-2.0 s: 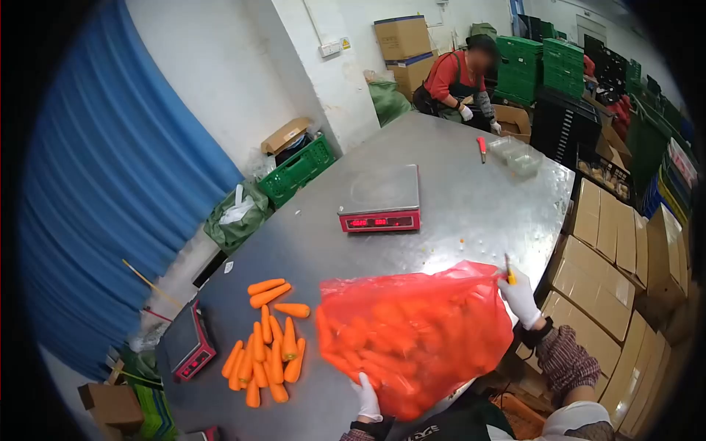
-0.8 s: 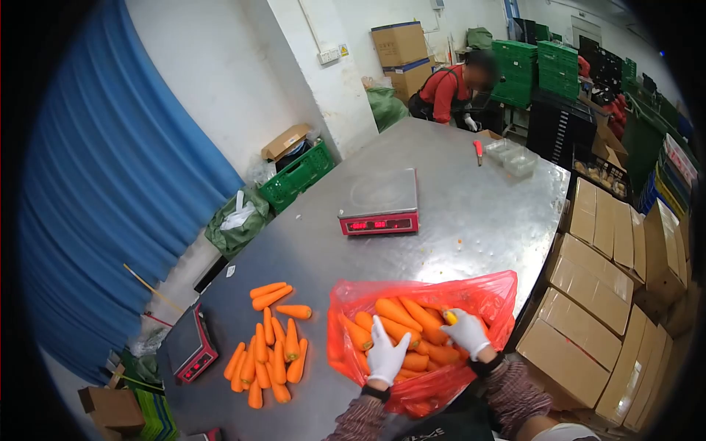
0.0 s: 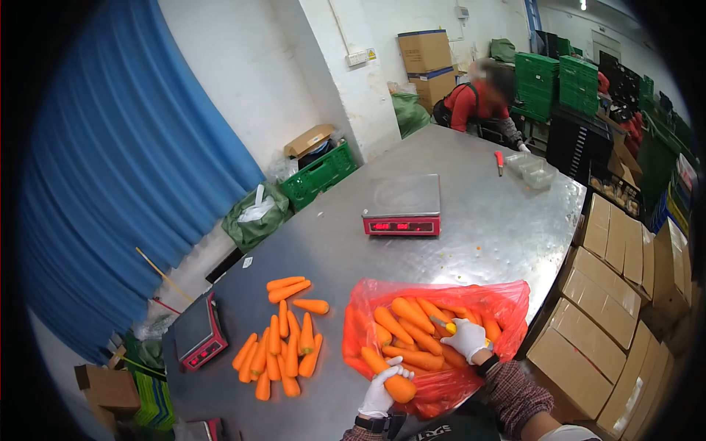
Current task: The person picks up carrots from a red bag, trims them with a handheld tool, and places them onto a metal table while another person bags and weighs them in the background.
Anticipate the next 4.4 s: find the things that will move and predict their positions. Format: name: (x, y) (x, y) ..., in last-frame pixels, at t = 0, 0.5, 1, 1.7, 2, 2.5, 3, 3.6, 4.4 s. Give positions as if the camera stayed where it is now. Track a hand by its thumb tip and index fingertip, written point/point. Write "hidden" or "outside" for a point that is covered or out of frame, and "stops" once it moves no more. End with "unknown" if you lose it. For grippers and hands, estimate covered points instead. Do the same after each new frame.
yellow utility knife: (448, 326) (457, 363) (441, 386) (465, 348) (451, 368) (447, 351) (408, 388) (444, 328) (429, 366)
pair of carrots: (388, 375) (404, 369) (386, 377) (396, 394) (373, 380) (368, 384) (373, 380) (276, 345) (276, 352)
pair of carrots: hidden hidden hidden hidden hidden hidden hidden (392, 317) (412, 323)
left hand: (391, 369)/(399, 357) (399, 375)/(411, 344) (398, 381)/(372, 355) (403, 397)/(389, 372) (345, 375)/(365, 353) (336, 380)/(369, 361) (344, 369)/(375, 358) (281, 341)/(272, 339) (398, 325)/(412, 318)
right hand: (440, 341)/(454, 323) (444, 370)/(441, 364) (431, 395)/(437, 382) (453, 359)/(464, 346) (439, 378)/(446, 362) (438, 358)/(450, 341) (399, 397)/(397, 368) (438, 336)/(447, 313) (429, 369)/(427, 347)

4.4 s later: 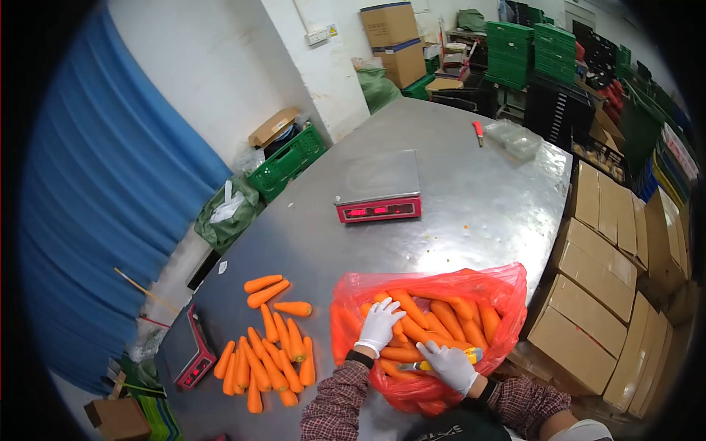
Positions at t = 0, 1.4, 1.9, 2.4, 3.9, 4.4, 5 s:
yellow utility knife: (428, 365) (444, 418) (446, 418) (448, 401) (432, 328) (456, 343) (447, 403)
pair of carrots: (404, 320) (387, 414) (396, 420) (371, 410) (269, 365) stops
pair of carrots: hidden hidden hidden (409, 347) (388, 324) (404, 399) (385, 391)
left hand: (388, 322)/(402, 312) (389, 404)/(371, 392) (397, 412)/(387, 399) (332, 399)/(360, 377) (389, 327)/(394, 313) (404, 391)/(397, 373) (392, 389)/(372, 370)
right hand: (428, 368)/(423, 345) (433, 429)/(441, 404) (434, 424)/(440, 398) (435, 414)/(444, 388) (430, 341)/(438, 326) (430, 368)/(429, 348) (436, 416)/(441, 393)

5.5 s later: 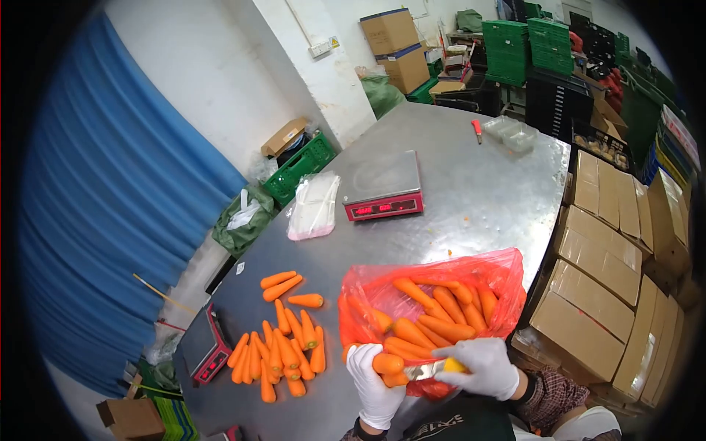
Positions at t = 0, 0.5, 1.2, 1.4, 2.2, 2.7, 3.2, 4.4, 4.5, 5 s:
yellow utility knife: (446, 367) (443, 364) (443, 349) (428, 365) (420, 355) (428, 307) (429, 297) (445, 330) (431, 345) (439, 377)
pair of carrots: (389, 368) (387, 375) (367, 369) (365, 369) (356, 369) (366, 380) (301, 331) (318, 333) stops
pair of carrots: hidden hidden hidden hidden hidden (410, 342) (410, 342) (413, 370) (415, 380) (378, 365)
left hand: (399, 367)/(379, 350) (398, 373)/(382, 353) (332, 363)/(348, 345) (334, 364)/(355, 347) (325, 360)/(349, 348) (344, 362)/(369, 350) (303, 322)/(282, 323) (418, 380)/(412, 337) (423, 399)/(427, 357) (393, 367)/(363, 345)
right hand: (440, 374)/(440, 356) (432, 378)/(434, 356) (435, 358)/(438, 340) (418, 375)/(424, 349) (411, 364)/(413, 340) (422, 310)/(426, 299) (425, 306)/(432, 289) (425, 346)/(417, 329) (412, 362)/(405, 342) (430, 388)/(432, 364)

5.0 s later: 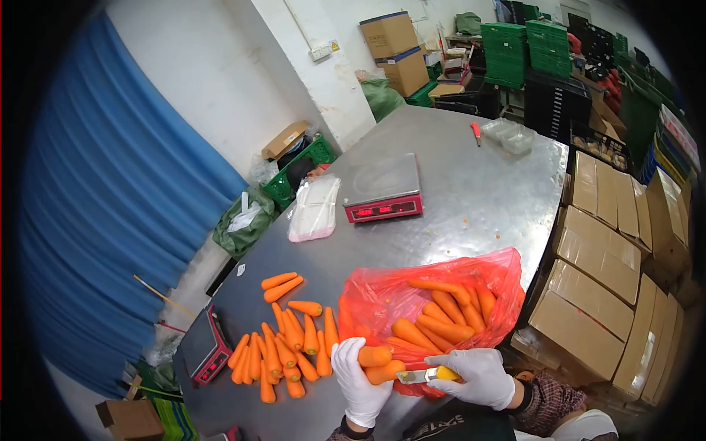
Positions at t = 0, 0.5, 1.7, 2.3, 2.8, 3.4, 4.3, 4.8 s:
yellow utility knife: (438, 374) (443, 370) (443, 341) (409, 370) (412, 368) (423, 337) (444, 288) (484, 263)
pair of carrots: (378, 364) (378, 373) (349, 367) (361, 372) (364, 362) (371, 368) (303, 338) (327, 360)
left hand: (393, 365)/(363, 342) (385, 372)/(366, 349) (351, 370)/(339, 339) (331, 367)/(356, 348) (329, 360)/(366, 342) (332, 365)/(368, 348) (314, 333)/(289, 315) (425, 331)/(430, 322)
right hand: (429, 385)/(431, 361) (434, 379)/(435, 354) (432, 350)/(436, 328) (402, 376)/(399, 344) (405, 378)/(398, 341) (407, 351)/(409, 318) (443, 295)/(444, 282) (470, 272)/(476, 258)

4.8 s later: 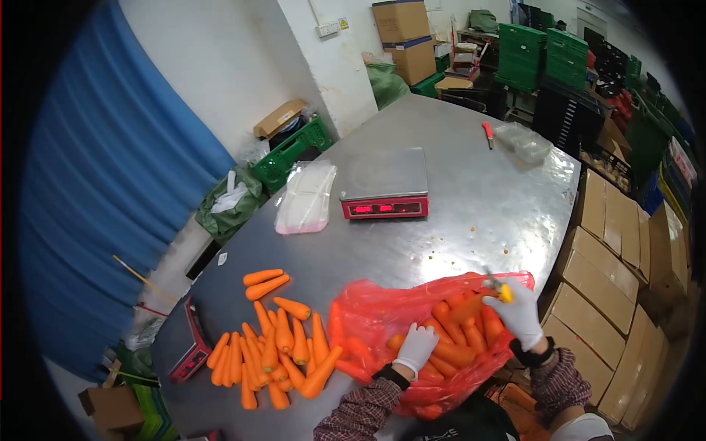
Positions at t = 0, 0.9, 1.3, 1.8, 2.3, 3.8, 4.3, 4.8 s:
yellow utility knife: (502, 291) (490, 320) (497, 336) (454, 419) (472, 393) (444, 414) (443, 414) (471, 347)
pair of carrots: (425, 355) (436, 363) (442, 399) (393, 409) (395, 427) (370, 410) (378, 416) (370, 422)
left hand: (423, 349)/(429, 339) (430, 368)/(420, 344) (426, 402)/(428, 367) (408, 407)/(385, 387) (404, 416)/(383, 402) (332, 400)/(363, 377) (335, 399)/(372, 388) (361, 408)/(384, 392)
right hand: (486, 299)/(494, 285) (466, 340)/(465, 328) (471, 358)/(468, 350) (443, 432)/(446, 408) (458, 402)/(464, 380) (436, 422)/(440, 396) (433, 420)/(434, 392) (458, 352)/(462, 332)

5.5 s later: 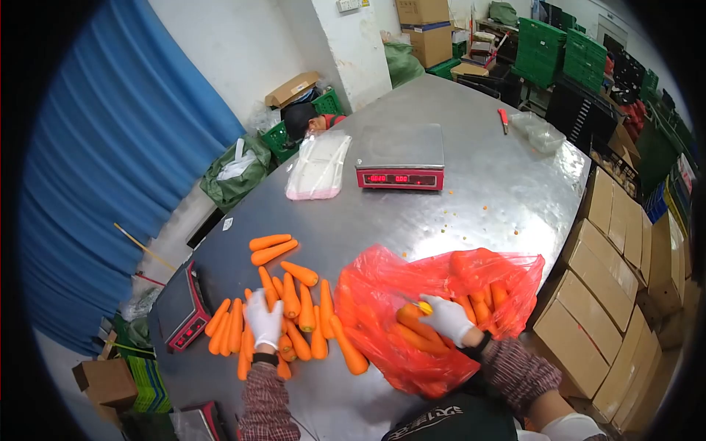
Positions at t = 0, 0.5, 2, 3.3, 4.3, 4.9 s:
red plastic bag of carrots: (432, 314) (432, 314) (432, 314) (450, 317) (475, 323) (475, 323)
yellow utility knife: (424, 308) (469, 326) (462, 327) (545, 329) (471, 373) (469, 375)
pair of carrots: (263, 300) (271, 324) stops
pair of carrots: (419, 330) (430, 334) (411, 333) (320, 323) (394, 365) (408, 367)
left hand: (279, 304)/(264, 290) (415, 352)/(417, 336) (436, 348)/(421, 310) (309, 322)/(291, 289) (406, 366)/(388, 342) (416, 368)/(406, 344)
right hand: (419, 316)/(422, 298) (462, 345)/(462, 310) (443, 341)/(439, 327) (542, 330)/(539, 322) (458, 384)/(463, 363) (456, 385)/(461, 359)

